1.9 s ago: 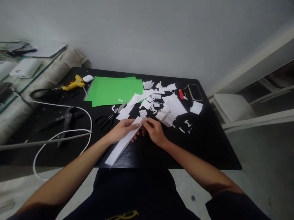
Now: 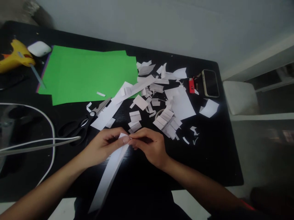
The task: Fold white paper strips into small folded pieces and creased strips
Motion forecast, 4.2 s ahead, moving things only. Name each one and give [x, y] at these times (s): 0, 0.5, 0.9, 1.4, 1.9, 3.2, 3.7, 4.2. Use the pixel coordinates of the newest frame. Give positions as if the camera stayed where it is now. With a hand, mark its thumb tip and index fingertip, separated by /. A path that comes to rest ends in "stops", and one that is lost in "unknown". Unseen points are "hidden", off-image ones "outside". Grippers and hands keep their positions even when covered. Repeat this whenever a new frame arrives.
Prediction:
long folded white paper strip: [110, 172] [112, 172] [111, 171] [110, 174] [111, 172] [101, 178] stops
left hand: [129, 138]/[129, 143] [129, 137]/[127, 140] [129, 138]/[128, 140] [129, 137]/[128, 139] [128, 135]/[127, 140] [128, 141]/[125, 146] stops

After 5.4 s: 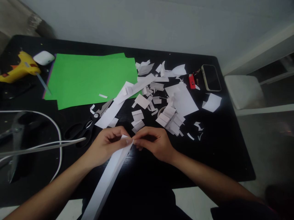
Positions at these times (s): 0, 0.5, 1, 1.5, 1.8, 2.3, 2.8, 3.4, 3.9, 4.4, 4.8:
long folded white paper strip: [109, 177] [109, 178] [111, 178] [116, 177] [117, 175] [115, 173] [115, 174] [115, 168] [114, 174] [115, 176] [116, 177]
left hand: [133, 139]/[129, 144] [132, 139]/[129, 145] [132, 138]/[129, 144] [132, 136]/[130, 144] [132, 136]/[130, 144] [132, 136]/[123, 145] [133, 136]/[124, 145] [134, 137]/[129, 145] [135, 139]/[135, 147] [135, 141]/[133, 149] [134, 142]/[131, 150]
right hand: [133, 143]/[134, 140] [132, 143]/[134, 140] [133, 144]/[136, 140] [133, 142]/[137, 141] [133, 140]/[138, 140] [136, 134]/[140, 137] [135, 136]/[138, 141] [137, 133]/[139, 137] [134, 138]/[139, 143] [133, 138]/[139, 144] [134, 141]/[140, 144]

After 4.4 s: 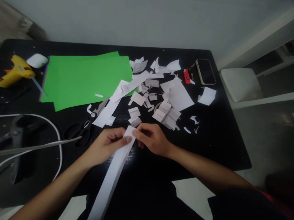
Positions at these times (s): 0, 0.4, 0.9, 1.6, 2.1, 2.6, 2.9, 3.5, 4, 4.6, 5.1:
long folded white paper strip: [114, 171] [114, 172] [115, 171] [118, 163] [120, 160] [120, 160] [122, 154] [125, 149] [130, 142] [137, 123] [143, 130]
left hand: [132, 137]/[130, 145] [131, 138]/[129, 146] [131, 137]/[131, 144] [132, 138]/[129, 145] [133, 139]/[134, 144] [133, 139]/[134, 145] [132, 139]/[132, 145] [133, 140]/[132, 145] [133, 143]/[132, 147] [120, 144]/[126, 123] [122, 136]/[124, 130]
right hand: [130, 134]/[137, 140] [130, 137]/[137, 140] [132, 134]/[139, 141] [133, 131]/[139, 136] [131, 134]/[138, 141] [133, 131]/[138, 140] [135, 128]/[140, 139] [131, 135]/[138, 142] [137, 126]/[141, 137] [146, 115]/[143, 126] [137, 126]/[142, 138]

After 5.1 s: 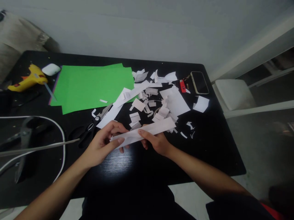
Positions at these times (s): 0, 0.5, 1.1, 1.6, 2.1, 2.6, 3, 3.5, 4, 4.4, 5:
long folded white paper strip: [143, 133] [143, 131] [150, 131] [151, 142] [143, 156] [151, 158] [150, 156] [152, 158] [152, 160] [153, 159] [153, 158]
left hand: [124, 138]/[126, 132] [128, 134]/[129, 131] [122, 132]/[126, 134] [124, 128]/[117, 128] [129, 138]/[126, 131] [128, 135]/[126, 129] [128, 135]/[125, 131] [128, 138]/[126, 135] [127, 138]/[126, 138] [126, 136]/[127, 134] [129, 139]/[131, 136]
right hand: [137, 129]/[142, 140] [137, 129]/[141, 143] [138, 129]/[139, 141] [132, 142]/[131, 144] [130, 141]/[130, 139] [130, 138]/[131, 140] [130, 139]/[133, 141] [130, 138]/[132, 141] [130, 139]/[133, 142] [131, 137]/[134, 142] [133, 136]/[135, 140]

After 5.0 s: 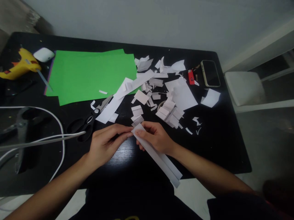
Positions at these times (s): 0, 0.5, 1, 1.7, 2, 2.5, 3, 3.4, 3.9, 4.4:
long folded white paper strip: [157, 155] [156, 154] [156, 157] [157, 159] [153, 156] [153, 155] [152, 152] [149, 147] [148, 148] [144, 147]
left hand: [130, 134]/[132, 131] [130, 135]/[132, 132] [130, 133]/[131, 132] [131, 132]/[131, 139] [131, 132]/[130, 139] [128, 130]/[127, 136] [130, 131]/[128, 137] [127, 127]/[123, 137] [124, 125]/[122, 137] [130, 131]/[126, 140]
right hand: [135, 131]/[137, 135] [135, 133]/[137, 137] [135, 133]/[137, 137] [134, 132]/[137, 139] [134, 132]/[134, 139] [133, 133]/[132, 139] [131, 136]/[132, 141] [132, 138]/[133, 142] [131, 137]/[133, 143] [131, 138]/[132, 145]

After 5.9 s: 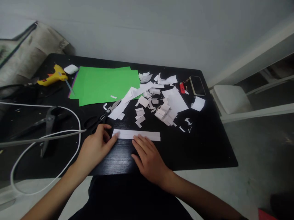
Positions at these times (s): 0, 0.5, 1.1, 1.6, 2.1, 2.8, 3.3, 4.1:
left hand: [117, 134]/[110, 131] [130, 153]/[133, 139] [128, 154]/[133, 140] [131, 153]/[132, 139] [133, 152]/[132, 136] [119, 151]/[119, 137] [119, 151]/[118, 136] [116, 149]/[115, 134]
right hand: [133, 155]/[130, 142] [134, 155]/[131, 141] [129, 157]/[129, 141] [143, 154]/[147, 135] [147, 153]/[151, 135] [122, 138]/[123, 141] [133, 134]/[136, 139] [165, 130]/[166, 139]

